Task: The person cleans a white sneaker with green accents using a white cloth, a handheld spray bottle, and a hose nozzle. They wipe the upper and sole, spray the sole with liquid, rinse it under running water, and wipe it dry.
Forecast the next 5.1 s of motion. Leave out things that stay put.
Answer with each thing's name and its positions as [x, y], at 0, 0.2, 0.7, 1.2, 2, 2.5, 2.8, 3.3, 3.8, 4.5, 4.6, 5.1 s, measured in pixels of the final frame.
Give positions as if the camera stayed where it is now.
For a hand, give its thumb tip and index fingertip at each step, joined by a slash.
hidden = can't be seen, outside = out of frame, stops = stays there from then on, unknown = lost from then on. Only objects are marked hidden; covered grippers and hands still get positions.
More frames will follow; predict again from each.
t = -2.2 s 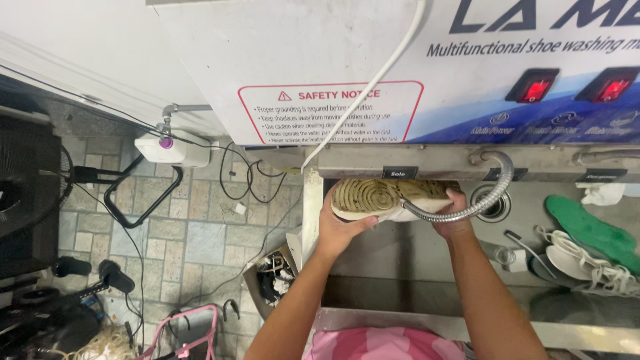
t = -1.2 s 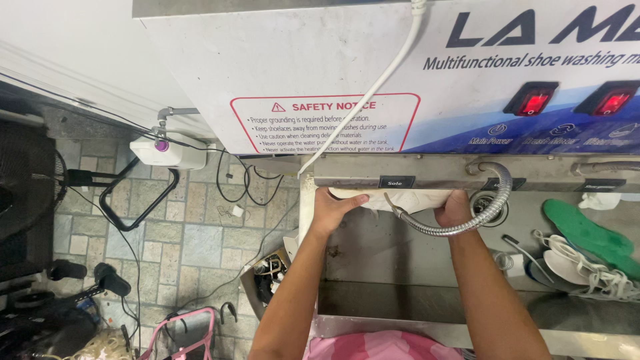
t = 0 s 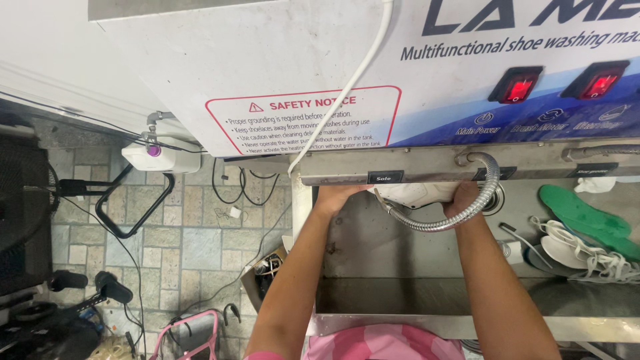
white sneaker with tan sole: [410, 192] [404, 194] [403, 197] [411, 199] [401, 200] [371, 205] [377, 207] [378, 203] [379, 206] [361, 217] [353, 218] [337, 202]
left hand: [368, 186]/[358, 161] [365, 191]/[352, 168] [362, 191]/[351, 168] [375, 191]/[365, 171] [362, 197]/[354, 173] [312, 186]/[327, 184] [317, 186]/[331, 178] [312, 178]/[328, 169] [317, 189]/[330, 184] [297, 222]/[309, 196] [294, 220]/[302, 202] [286, 188]/[300, 179]
right hand: [463, 167]/[450, 162] [463, 164]/[447, 162] [460, 171]/[440, 165] [465, 176]/[443, 168] [457, 177]/[441, 163] [426, 185]/[405, 183] [433, 186]/[410, 189] [431, 173]/[412, 173] [435, 186]/[416, 187] [433, 201]/[408, 192] [421, 190]/[397, 188] [393, 162]/[384, 157]

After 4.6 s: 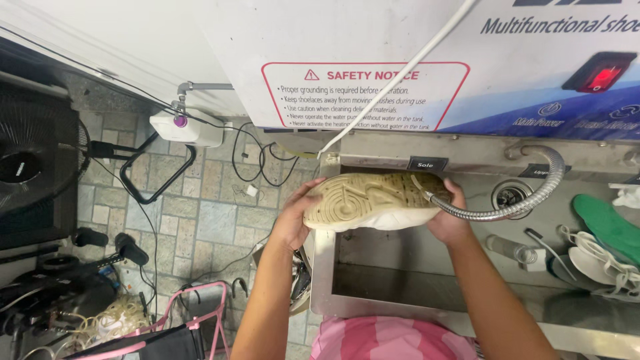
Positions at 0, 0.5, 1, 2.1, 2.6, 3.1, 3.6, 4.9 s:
white sneaker with tan sole: [375, 201] [360, 184] [364, 188] [361, 184] [361, 192] [365, 190] [398, 195] [417, 242]
left hand: [317, 197]/[324, 180] [310, 165]/[324, 157] [311, 165]/[325, 161] [307, 172]/[317, 159] [302, 186]/[313, 170] [307, 185]/[317, 167] [344, 176]/[353, 167] [386, 238]/[382, 230]
right hand: [447, 179]/[422, 176] [421, 148]/[411, 142] [423, 158]/[411, 156] [426, 156]/[415, 155] [424, 165]/[417, 162] [427, 163]/[420, 161] [465, 183]/[447, 178] [498, 219]/[474, 201]

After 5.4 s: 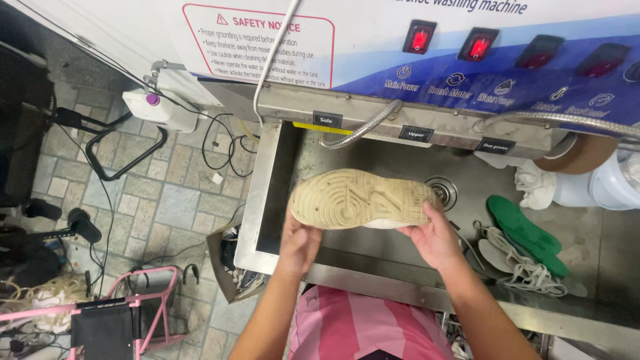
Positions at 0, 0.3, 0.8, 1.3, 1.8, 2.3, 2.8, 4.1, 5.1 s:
white sneaker with tan sole: [364, 200] [338, 213] [343, 211] [327, 203] [325, 202] [308, 187] [309, 185] [308, 187] [304, 202]
small clear bottle: [421, 234] [421, 234] [426, 231] [339, 208] [328, 198] [339, 203] [355, 212] [331, 194] [410, 231]
left hand: [304, 232]/[303, 188] [311, 211]/[301, 195] [329, 211]/[324, 197] [327, 203]/[324, 192] [321, 193]/[322, 187] [288, 169]/[297, 166] [277, 165]/[287, 161] [289, 173]/[300, 169] [252, 176]/[270, 172]
right hand: [427, 203]/[415, 190] [422, 221]/[410, 212] [419, 248]/[415, 227] [335, 225]/[346, 200] [318, 215]/[337, 197] [334, 220]/[342, 199] [344, 228]/[350, 201] [320, 210]/[327, 181] [411, 244]/[418, 215]

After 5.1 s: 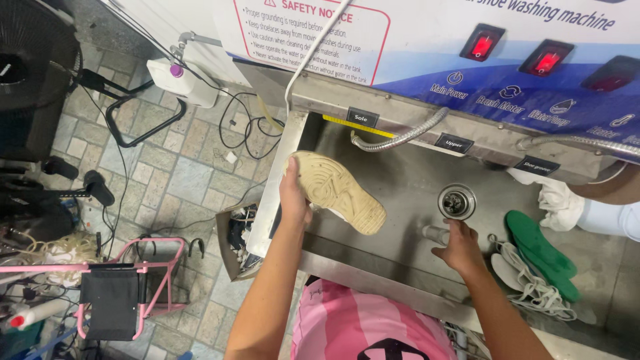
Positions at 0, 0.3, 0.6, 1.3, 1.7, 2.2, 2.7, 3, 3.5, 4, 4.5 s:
white sneaker with tan sole: [338, 192] [358, 194] [347, 176] [351, 179] [338, 155] [343, 182] [338, 151] [336, 150] [335, 152] [338, 155] [347, 172]
left hand: [290, 159]/[307, 157] [320, 140]/[336, 145] [328, 116]/[352, 119] [338, 124]/[365, 132] [329, 90]/[351, 91] [331, 121]/[353, 126] [323, 89]/[345, 89] [326, 91]/[349, 91] [330, 94]/[352, 95] [331, 94]/[354, 94] [330, 111]/[358, 117]
right hand: [435, 249]/[448, 220] [392, 230]/[392, 200] [357, 197]/[364, 175] [347, 210]/[369, 181] [335, 156]/[359, 134] [338, 208]/[365, 178] [327, 154]/[354, 123] [332, 135]/[349, 118] [335, 128]/[347, 112] [335, 130]/[355, 118] [333, 216]/[371, 174]

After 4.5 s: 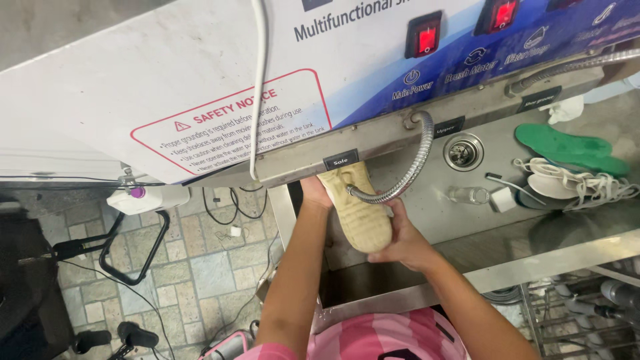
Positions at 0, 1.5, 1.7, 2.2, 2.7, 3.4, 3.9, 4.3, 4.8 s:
white sneaker with tan sole: [355, 203] [334, 226] [322, 225] [321, 223] [325, 224] [321, 209] [322, 221] [330, 211] [325, 216]
left hand: [303, 155]/[331, 143] [290, 183]/[313, 171] [282, 181]/[308, 173] [284, 182]/[302, 182] [284, 181]/[304, 168] [269, 222]/[278, 210] [316, 244]/[311, 221] [326, 228]/[319, 208] [320, 235]/[312, 214]
right hand: [372, 257]/[378, 193] [362, 238]/[334, 233] [342, 224]/[315, 220] [340, 224]/[314, 220] [339, 237]/[326, 209] [394, 182]/[368, 181] [324, 139]/[307, 144] [316, 139]/[302, 144] [312, 142]/[300, 148]

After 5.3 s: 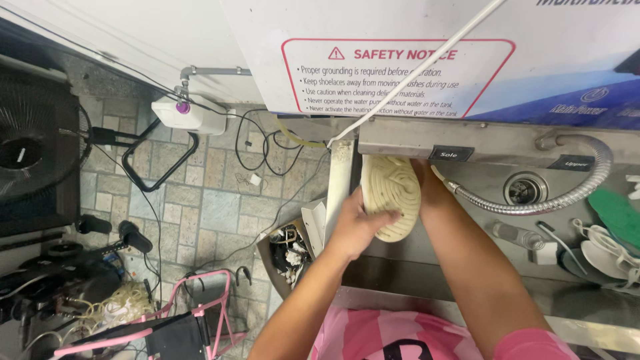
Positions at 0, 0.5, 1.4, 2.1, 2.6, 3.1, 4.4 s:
white sneaker with tan sole: [390, 194] [385, 182] [430, 180] [436, 237] [464, 250] [364, 279] outside
left hand: [396, 215]/[391, 190] [377, 194]/[378, 172] [365, 166]/[373, 155] [403, 273]/[377, 221] [447, 301]/[415, 252] [372, 320]/[325, 304] outside
right hand: [396, 123]/[380, 125] [431, 134]/[417, 131] [487, 181]/[491, 159] [505, 226]/[483, 198] [516, 223]/[491, 198] [611, 265]/[580, 251] [274, 350]/[260, 329]

